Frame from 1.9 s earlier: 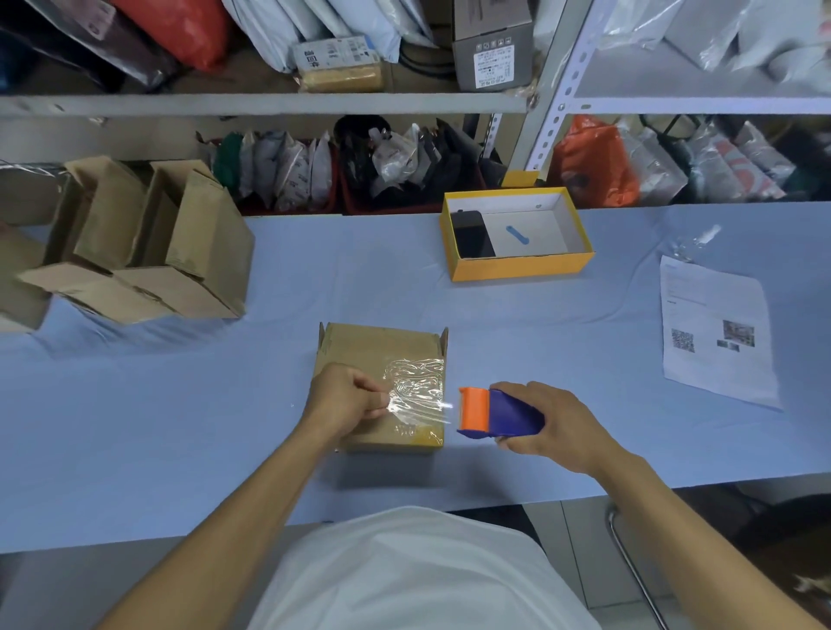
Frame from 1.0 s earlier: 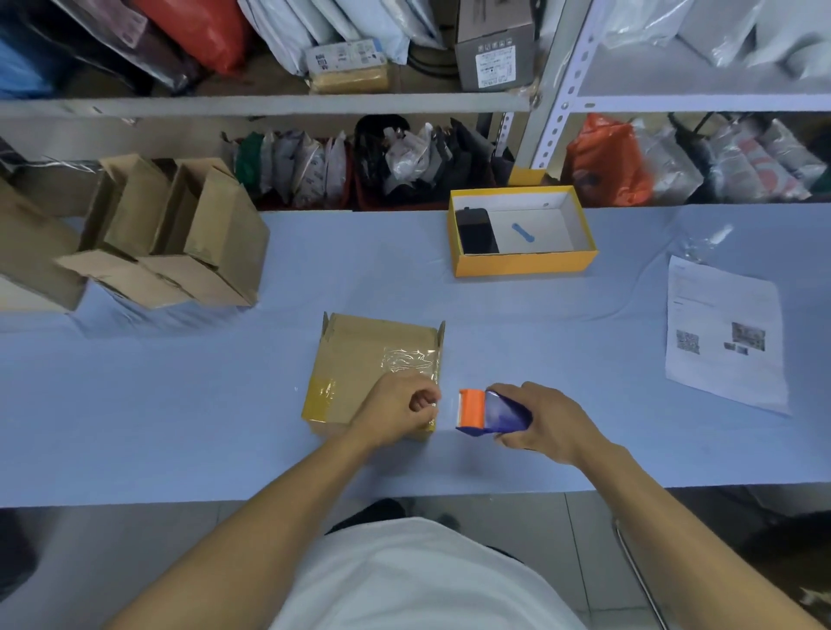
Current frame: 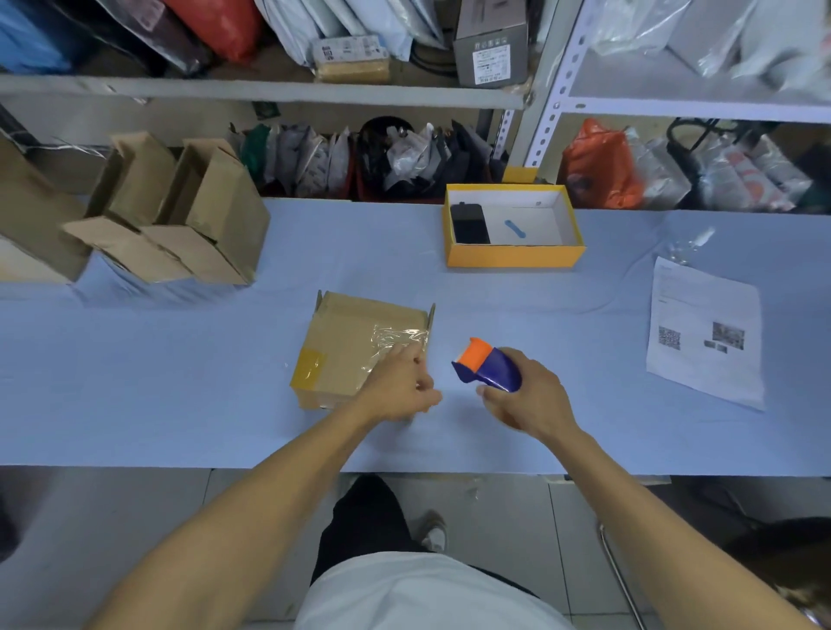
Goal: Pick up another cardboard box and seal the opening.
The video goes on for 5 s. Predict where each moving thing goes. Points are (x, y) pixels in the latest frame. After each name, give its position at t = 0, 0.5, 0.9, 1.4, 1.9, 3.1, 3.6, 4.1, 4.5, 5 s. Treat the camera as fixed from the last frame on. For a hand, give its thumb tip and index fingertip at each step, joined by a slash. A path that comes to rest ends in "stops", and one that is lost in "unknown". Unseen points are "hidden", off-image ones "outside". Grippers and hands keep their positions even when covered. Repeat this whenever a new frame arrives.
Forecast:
small brown cardboard box: (362, 352) (362, 347) (351, 347) (348, 338) (360, 302) (388, 364) (384, 344) (368, 323) (375, 332) (367, 334)
orange and blue tape dispenser: (490, 368) (457, 342) (477, 360) (477, 360) (477, 360) (477, 360) (477, 360) (477, 360) (477, 360) (469, 341)
left hand: (437, 392)/(425, 405) (399, 376)/(364, 327) (384, 372)/(323, 334) (362, 374)/(318, 352) (341, 343)/(321, 314) (341, 351)/(340, 337) (403, 380)/(328, 327) (305, 333)/(303, 337) (337, 337)/(295, 316) (406, 341)/(389, 305)
right hand: (481, 389)/(493, 354) (461, 358)/(459, 341) (378, 336)/(386, 299) (391, 347)/(370, 306) (382, 330)/(369, 303) (366, 318)/(366, 294) (383, 321)/(376, 275) (388, 329)/(405, 247) (405, 342)/(407, 306) (463, 357)/(444, 325)

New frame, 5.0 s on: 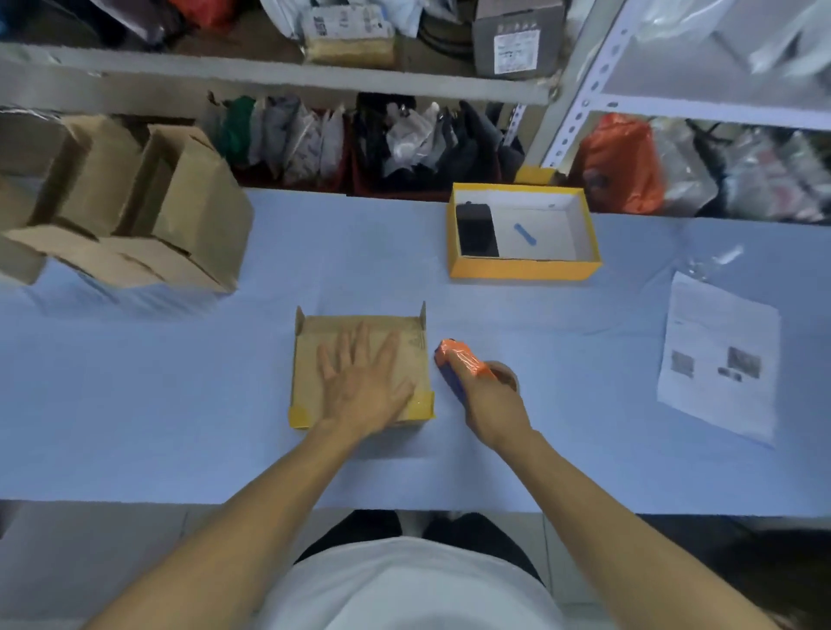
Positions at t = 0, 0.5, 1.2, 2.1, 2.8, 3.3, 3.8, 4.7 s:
orange and blue tape dispenser: (473, 369) (481, 339) (480, 343) (467, 362) (487, 361) (459, 366) (472, 387) (477, 398)
left hand: (404, 373)/(387, 330) (447, 322)/(455, 335) (387, 340)/(391, 352) (434, 361)/(435, 349) (430, 356)/(438, 334) (413, 353)/(413, 369) (389, 372)/(363, 360) (430, 383)/(427, 393)
right hand: (466, 392)/(446, 354) (473, 366)/(492, 317) (484, 367)/(479, 315) (471, 379)/(463, 344) (483, 382)/(495, 338) (453, 396)/(463, 340) (475, 410)/(470, 362) (466, 409)/(472, 375)

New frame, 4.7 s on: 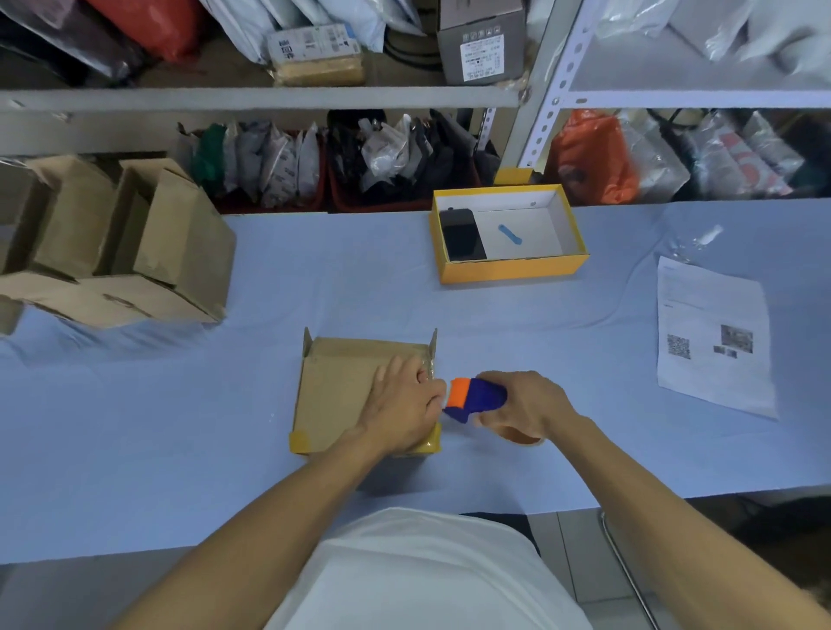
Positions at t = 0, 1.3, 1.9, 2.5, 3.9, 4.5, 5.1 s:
small brown cardboard box: (365, 396) (366, 404) (366, 401) (367, 401) (381, 447) (389, 455) (421, 464)
orange and blue tape dispenser: (482, 403) (478, 415) (489, 434) (490, 375) (476, 339) stops
left hand: (434, 393)/(432, 403) (426, 416)/(423, 413) (438, 424)/(446, 414) (451, 437)/(442, 424) (360, 458)/(356, 445) (377, 461)/(371, 443) (380, 482)/(376, 467)
right hand: (472, 415)/(474, 380) (483, 441)/(472, 391) (476, 446)/(471, 415) (496, 396)/(506, 357) (399, 425)/(389, 426) (398, 441)/(384, 436) (418, 435)/(404, 419)

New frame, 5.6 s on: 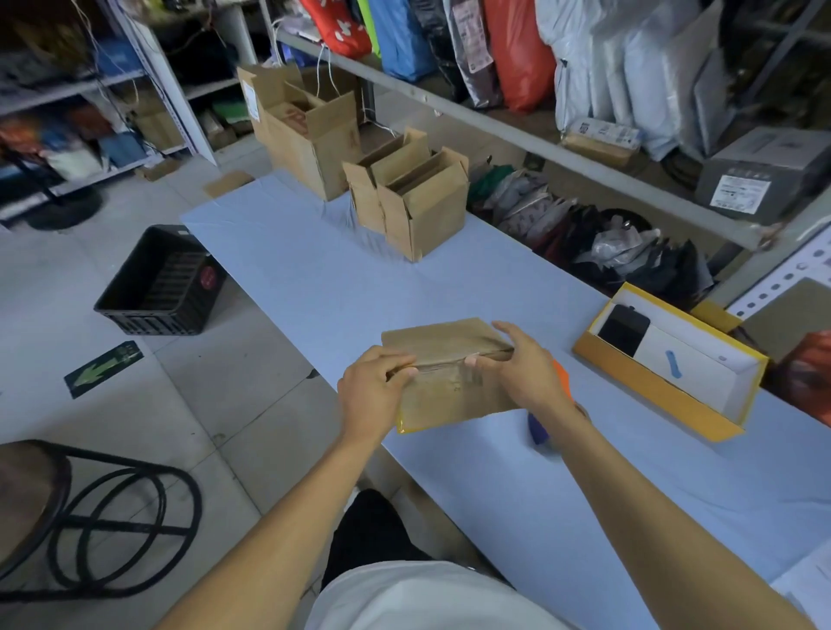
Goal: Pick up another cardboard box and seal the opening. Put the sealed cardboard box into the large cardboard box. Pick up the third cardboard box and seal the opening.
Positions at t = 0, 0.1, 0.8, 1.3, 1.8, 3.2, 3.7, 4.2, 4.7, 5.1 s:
small brown cardboard box: (447, 374) (443, 368) (420, 348) (335, 286) (309, 233) (321, 201) (298, 201) stops
small brown cardboard box: (382, 177) (382, 177) (382, 177) (382, 177) (382, 177) (382, 177) (382, 177) (387, 166) (328, 182) (324, 240)
left hand: (413, 367)/(417, 358) (417, 370)/(421, 362) (385, 339)/(352, 307) (263, 288)/(233, 239) (219, 204)/(207, 174) (236, 170)/(244, 160) (283, 185)/(305, 176) (348, 192)/(365, 170) (305, 195)/(321, 174) (317, 240)/(339, 209)
right hand: (467, 354)/(491, 320) (471, 349)/(530, 312) (460, 328)/(488, 297) (343, 259)/(361, 222) (274, 208)/(297, 159) (252, 175)/(279, 166) (298, 188)/(331, 188) (348, 193)/(387, 188) (303, 186)/(349, 188) (331, 239)/(350, 247)

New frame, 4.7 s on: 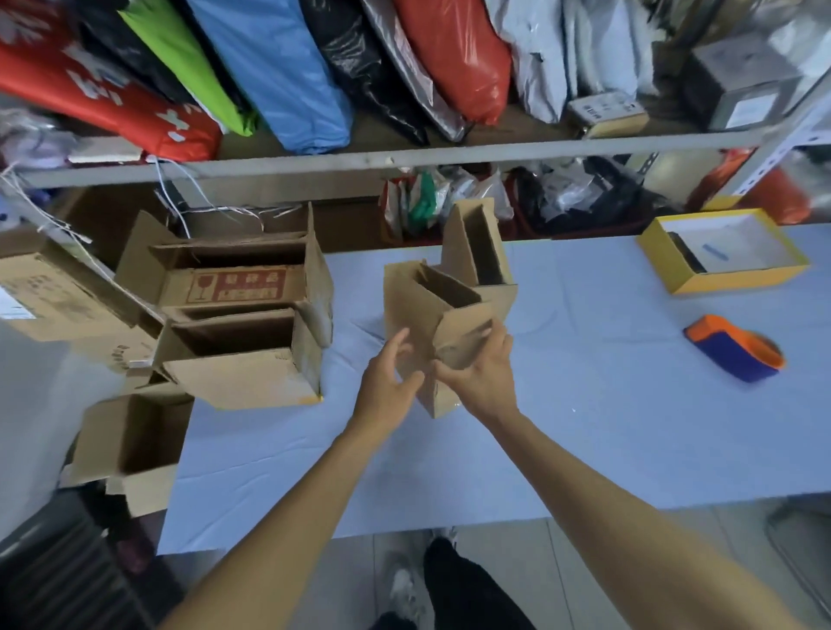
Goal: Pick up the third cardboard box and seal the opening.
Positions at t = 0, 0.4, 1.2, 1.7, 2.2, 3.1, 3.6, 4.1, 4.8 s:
orange and blue tape dispenser: (734, 348) (734, 348) (740, 345) (721, 336) (761, 345) (757, 346) (752, 340) (729, 357) (752, 372)
small brown cardboard box: (435, 331) (543, 398) (696, 364) (715, 351) (723, 353) (715, 350) (702, 355) (686, 360) (691, 359)
left hand: (420, 368)/(407, 328) (513, 403)/(480, 349) (675, 373)/(634, 333) (746, 348)/(705, 313) (760, 328)/(754, 322) (719, 332)/(735, 336) (706, 335)/(712, 345) (717, 329)/(699, 315) (738, 333)/(729, 342)
right hand: (429, 362)/(481, 319) (605, 394)/(595, 381) (760, 359)/(752, 351) (792, 350)/(765, 308) outside/(821, 323) (820, 350)/(796, 310) (811, 344)/(788, 305) (784, 354)/(761, 320) (783, 348)/(776, 342)

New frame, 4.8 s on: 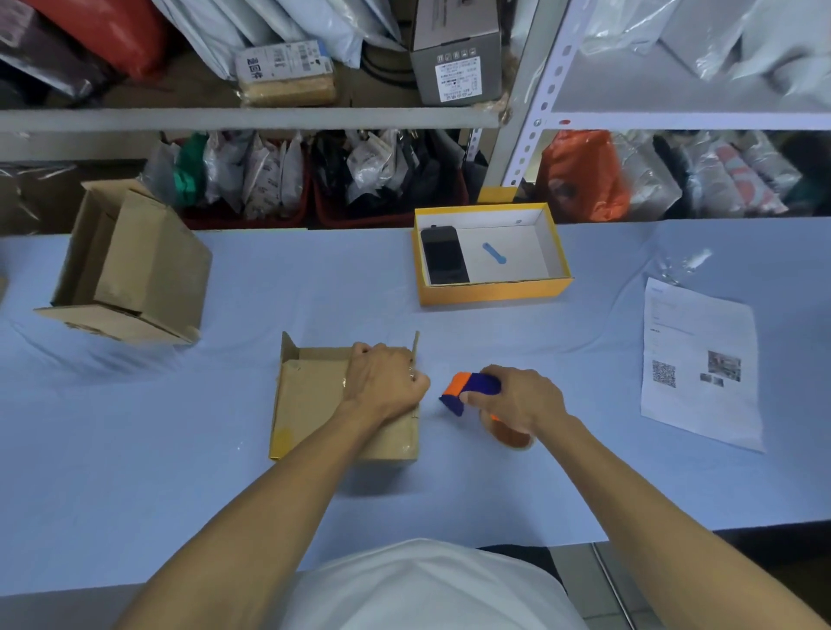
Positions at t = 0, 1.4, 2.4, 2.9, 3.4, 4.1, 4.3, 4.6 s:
orange and blue tape dispenser: (483, 403) (444, 394) (443, 392) (462, 394) (455, 396) (465, 417) (472, 434) (477, 400)
left hand: (413, 371)/(399, 382) (406, 383)/(408, 378) (396, 394)/(396, 387) (384, 398)/(384, 403) (389, 396)/(392, 390) (425, 401)/(425, 392) (423, 402)/(423, 399) (417, 402)/(425, 401)
right hand: (463, 390)/(479, 377) (436, 423)/(446, 372) (438, 422)/(448, 367) (463, 422)/(461, 369) (457, 422)/(452, 373) (458, 432)/(457, 404) (455, 434)/(463, 416) (475, 417)/(480, 391)

